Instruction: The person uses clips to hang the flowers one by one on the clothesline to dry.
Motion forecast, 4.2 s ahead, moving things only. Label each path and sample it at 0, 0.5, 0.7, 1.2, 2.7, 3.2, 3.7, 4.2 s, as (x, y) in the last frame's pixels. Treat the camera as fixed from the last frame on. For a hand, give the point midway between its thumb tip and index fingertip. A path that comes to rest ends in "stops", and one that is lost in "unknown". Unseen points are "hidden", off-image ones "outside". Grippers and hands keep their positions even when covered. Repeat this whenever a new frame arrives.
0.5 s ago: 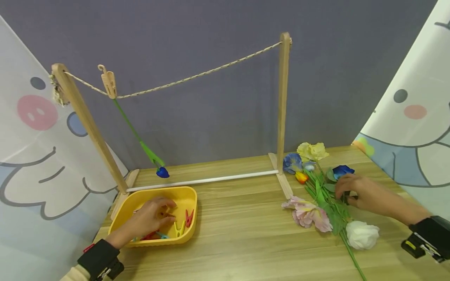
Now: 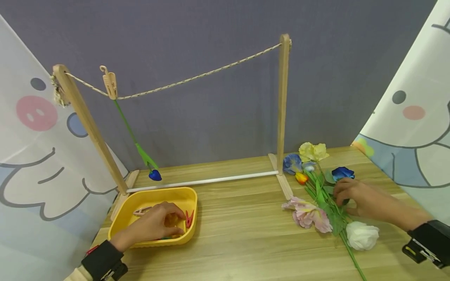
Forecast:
blue rose with dark leaves: (340, 181) (340, 180) (341, 185) (335, 179) (278, 171) (279, 169) (268, 167) (222, 166)
pink ruffled flower: (310, 214) (310, 214) (310, 214) (310, 214) (264, 198) (260, 192) (253, 201) (253, 201)
yellow clip: (180, 224) (180, 218) (180, 218) (184, 215) (173, 193) (173, 184) (157, 159) (136, 120)
left hand: (181, 231) (175, 220) (176, 215) (179, 219) (174, 198) (173, 181) (152, 154) (123, 112)
right hand: (347, 214) (340, 199) (335, 190) (326, 175) (273, 151) (264, 150) (252, 146) (208, 146)

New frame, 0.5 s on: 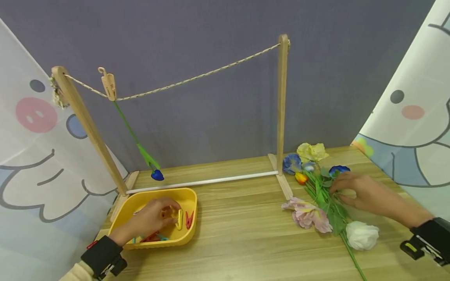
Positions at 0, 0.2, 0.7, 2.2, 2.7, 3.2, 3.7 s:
blue rose with dark leaves: (337, 180) (339, 185) (333, 178) (276, 171) (277, 169) (266, 167) (221, 167)
pink ruffled flower: (310, 214) (310, 214) (310, 214) (264, 198) (259, 192) (252, 201) (252, 201)
yellow clip: (180, 219) (180, 218) (183, 216) (173, 194) (172, 185) (156, 160) (135, 121)
left hand: (175, 220) (175, 216) (178, 220) (173, 199) (172, 182) (151, 155) (122, 113)
right hand: (340, 199) (334, 190) (326, 175) (272, 151) (263, 150) (251, 146) (207, 146)

